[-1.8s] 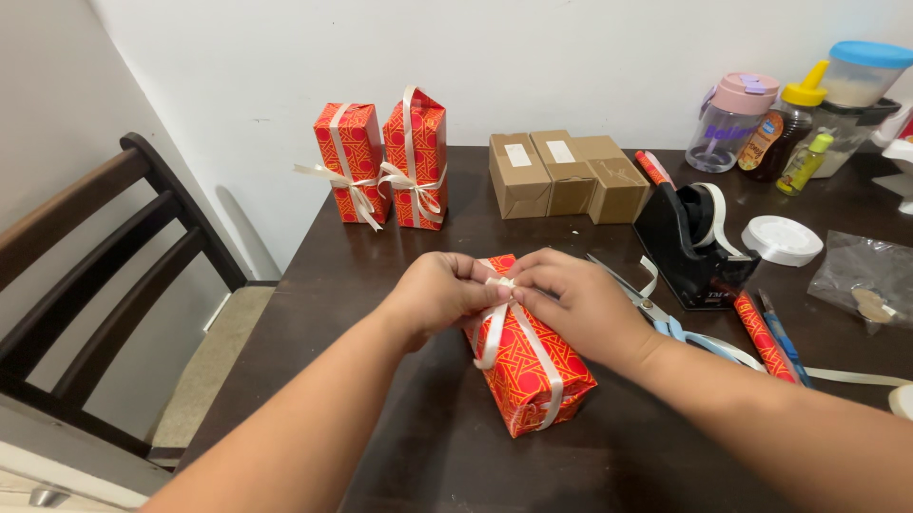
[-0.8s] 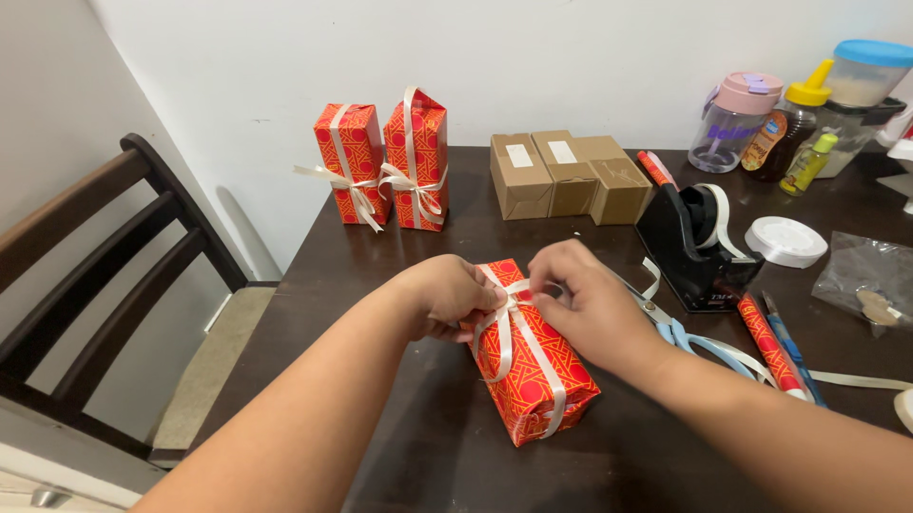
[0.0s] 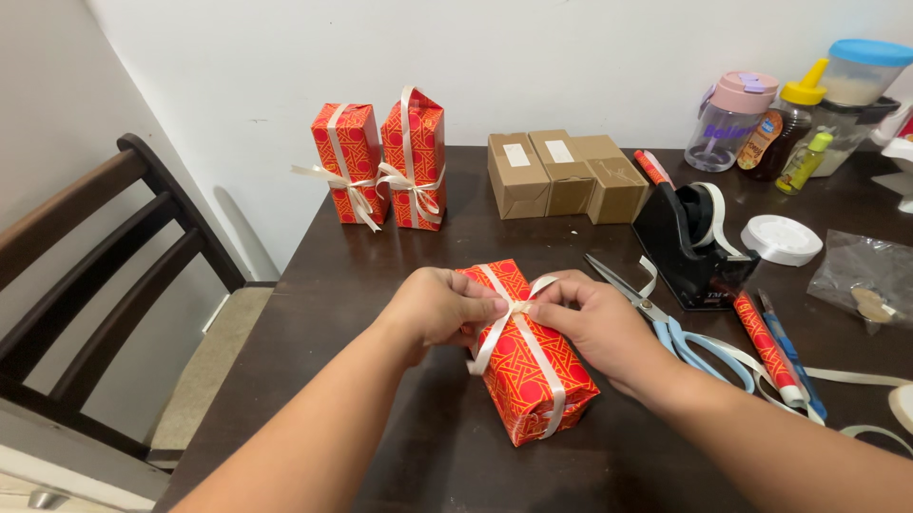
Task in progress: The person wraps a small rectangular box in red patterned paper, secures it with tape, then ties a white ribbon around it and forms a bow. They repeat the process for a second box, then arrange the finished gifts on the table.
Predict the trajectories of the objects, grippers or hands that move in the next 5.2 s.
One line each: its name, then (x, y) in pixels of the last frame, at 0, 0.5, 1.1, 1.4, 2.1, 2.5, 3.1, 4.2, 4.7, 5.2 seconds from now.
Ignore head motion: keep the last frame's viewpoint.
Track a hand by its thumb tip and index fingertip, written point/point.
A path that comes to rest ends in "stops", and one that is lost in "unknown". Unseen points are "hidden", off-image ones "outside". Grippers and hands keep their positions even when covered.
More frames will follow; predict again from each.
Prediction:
red wrapped gift box with white ribbon: (526, 353) (526, 349) (523, 329) (523, 329) (523, 329) (515, 296) (546, 295) stops
red wrapped gift box with white ribbon and raised flap: (415, 161) (415, 161) (415, 161) (415, 161) (415, 161) (415, 161) (415, 151) (414, 196) (427, 235) (432, 237)
left hand: (505, 305)/(495, 310) (484, 312)/(479, 317) (461, 322)/(455, 307) (445, 263)/(442, 305) (435, 245)/(421, 229) (412, 206)/(389, 175) (410, 176)/(379, 137) (411, 210)/(384, 184) (425, 219)/(394, 234) (435, 194)/(383, 153)
right hand: (538, 310)/(541, 323) (558, 311)/(544, 306) (583, 290)/(584, 286) (545, 292)/(544, 313) (531, 248)/(536, 230) (496, 289)/(521, 216) (468, 201)/(473, 158) (446, 228)/(453, 179) (453, 257)/(480, 203) (482, 213)/(480, 184)

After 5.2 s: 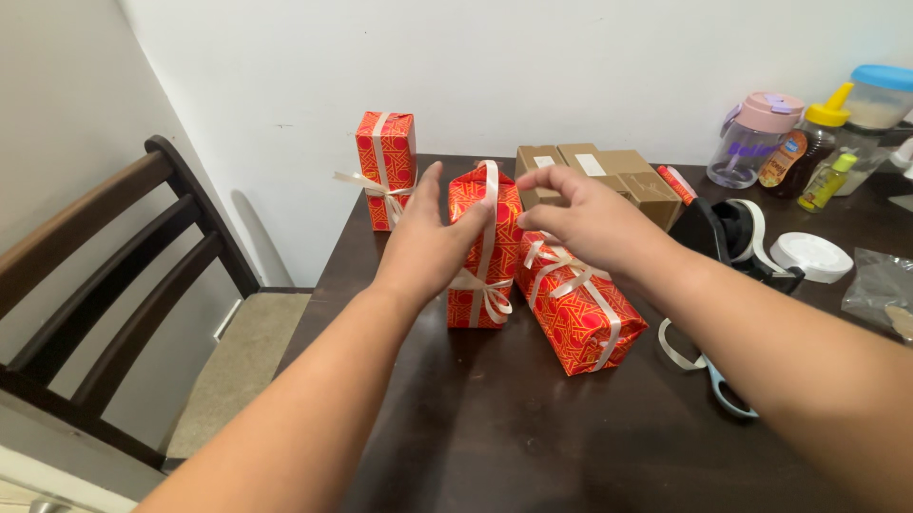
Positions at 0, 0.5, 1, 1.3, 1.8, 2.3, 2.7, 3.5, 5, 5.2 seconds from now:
red wrapped gift box with white ribbon and raised flap: (484, 247) (481, 247) (484, 248) (482, 250) (483, 254) (485, 257) (485, 256) (488, 260) (487, 296) (488, 297)
left hand: (487, 205)/(430, 164) (478, 201)/(450, 167) (486, 199)/(456, 178) (486, 204)/(468, 175) (485, 207)/(474, 185) (485, 198)/(471, 199) (482, 196)/(464, 194) (487, 210)/(478, 191) (505, 344)/(478, 304) (504, 326)/(478, 306)
right hand: (530, 225)/(525, 197) (516, 196)/(507, 190) (498, 199)/(500, 200) (501, 202)/(506, 185) (511, 196)/(491, 192) (502, 189)/(495, 196) (509, 192)/(500, 176) (515, 188)/(498, 195) (497, 295)/(496, 268) (496, 289)/(491, 270)

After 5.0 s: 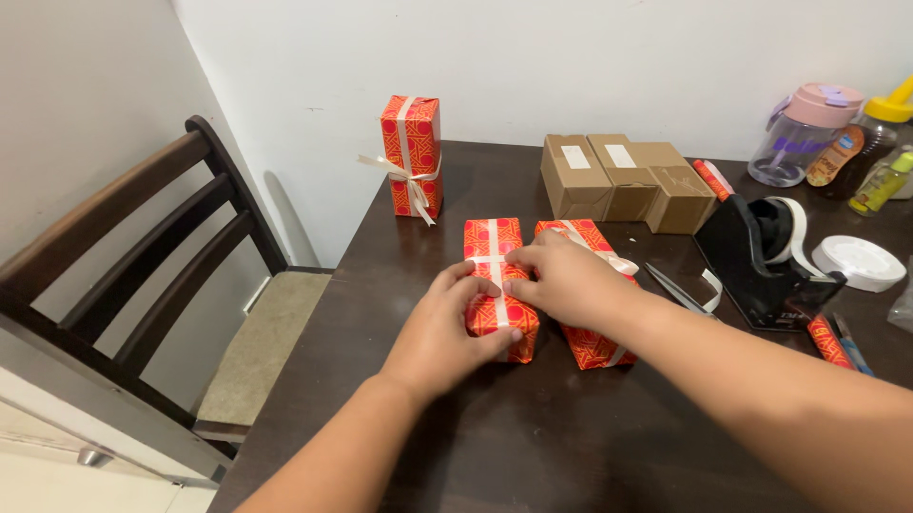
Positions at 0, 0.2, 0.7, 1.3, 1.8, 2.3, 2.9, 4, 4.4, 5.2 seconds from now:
left hand: (515, 337)/(490, 295) (515, 319)/(490, 298) (502, 299)/(479, 276) (500, 293)/(491, 268) (508, 290)/(489, 266) (515, 282)/(501, 256) (668, 286)/(665, 263) (781, 315)/(760, 265) (784, 301)/(768, 268) (784, 295)/(771, 272)
right hand: (510, 287)/(512, 260) (510, 281)/(507, 261) (529, 266)/(525, 258) (531, 278)/(524, 262) (596, 245)/(592, 230) (654, 264)/(650, 262) (776, 371)/(777, 366) (807, 305)/(800, 308) (815, 294)/(808, 302) (794, 333)/(807, 321)

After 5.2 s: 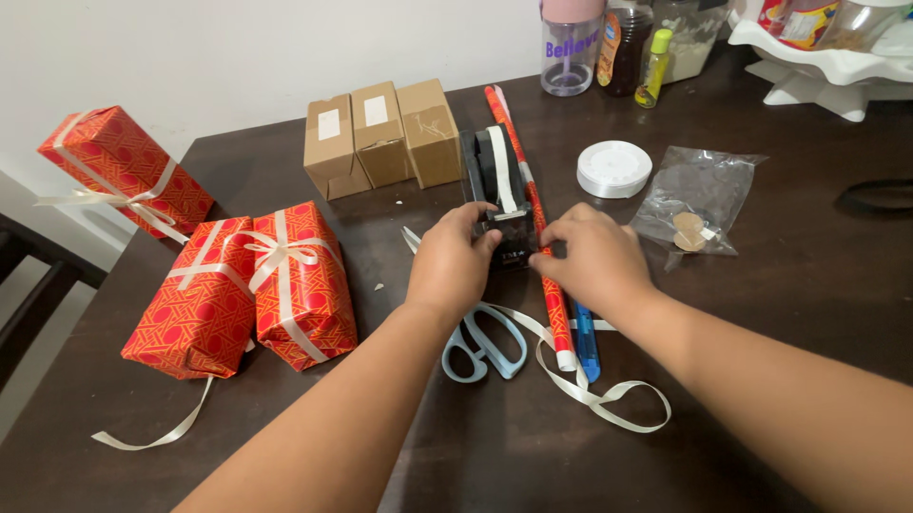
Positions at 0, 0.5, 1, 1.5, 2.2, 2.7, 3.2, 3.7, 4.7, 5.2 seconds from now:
left hand: (497, 233)/(491, 211) (479, 237)/(474, 214) (466, 235)/(466, 216) (458, 230)/(458, 209) (466, 239)/(467, 217) (464, 243)/(464, 220) (462, 242)/(463, 220) (463, 241)/(465, 220) (500, 258)/(496, 264) (508, 257)/(513, 265)
right hand: (535, 264)/(549, 248) (527, 262)/(534, 259) (525, 254)/(528, 244) (516, 259)/(517, 247) (526, 254)/(537, 242) (540, 236)/(530, 238) (517, 255)/(518, 238) (528, 246)/(527, 218) (532, 272)/(536, 251) (505, 332)/(503, 325)

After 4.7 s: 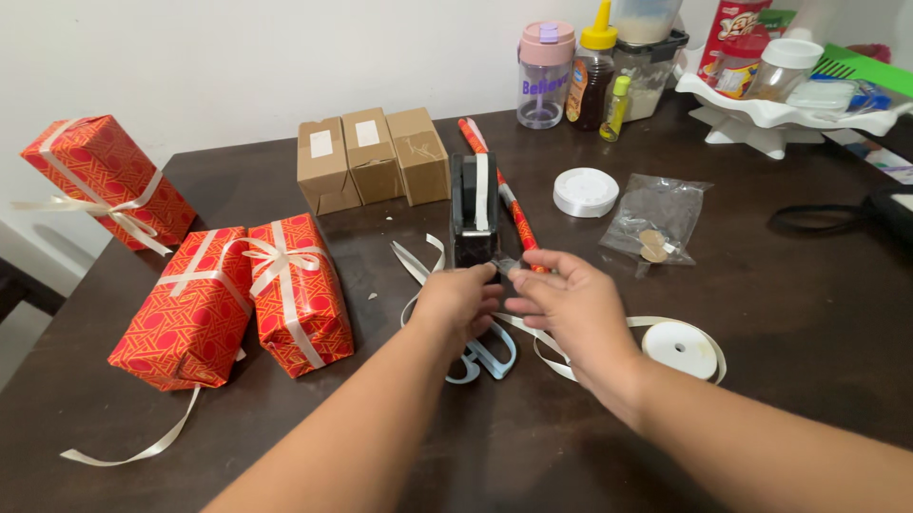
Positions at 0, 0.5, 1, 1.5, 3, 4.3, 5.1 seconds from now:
light blue scissors: (456, 313) (456, 313) (465, 328) (499, 338) (645, 251) (546, 279) (448, 314)
piece of clear tape: (505, 265) (504, 275) (492, 266) (499, 264) (488, 271) (442, 275) (392, 254)
left hand: (488, 267)/(483, 274) (494, 267)/(498, 275) (485, 276)/(480, 272) (474, 255)/(487, 271) (484, 281)/(478, 287) (437, 278)/(440, 290) (381, 265)/(395, 267)
right hand: (522, 275)/(523, 259) (498, 330)/(495, 326) (470, 382)/(503, 360) (510, 352)/(519, 361) (694, 225)/(704, 257) (553, 290)/(566, 295) (477, 350)/(470, 318)

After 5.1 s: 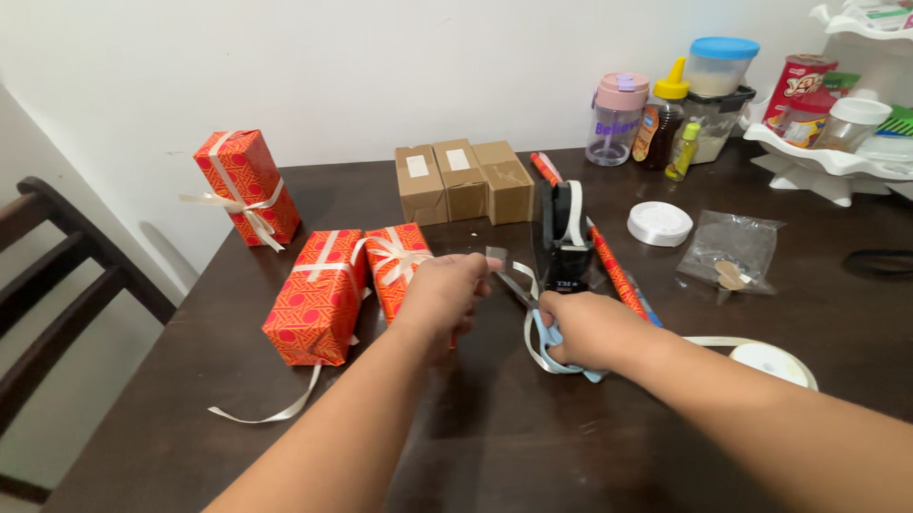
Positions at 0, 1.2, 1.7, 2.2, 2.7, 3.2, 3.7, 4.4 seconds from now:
light blue scissors: (544, 316) (475, 318) stops
piece of clear tape: (495, 258) (366, 271) (307, 295) (313, 307) (320, 301) (335, 280) (326, 298) (335, 271)
left hand: (485, 267)/(496, 270) (356, 278)/(342, 297) (295, 303)/(296, 319) (257, 435)/(272, 405) (251, 420)/(260, 407) (278, 337)/(285, 330) (310, 294)/(309, 284) (335, 289)/(318, 260)
right hand: (559, 355)/(552, 325) (381, 256)/(386, 266) (313, 287)/(326, 299) (312, 308)/(331, 303) (333, 314)/(333, 300) (350, 287)/(349, 262) (329, 297)/(351, 296) (333, 262)/(343, 274)

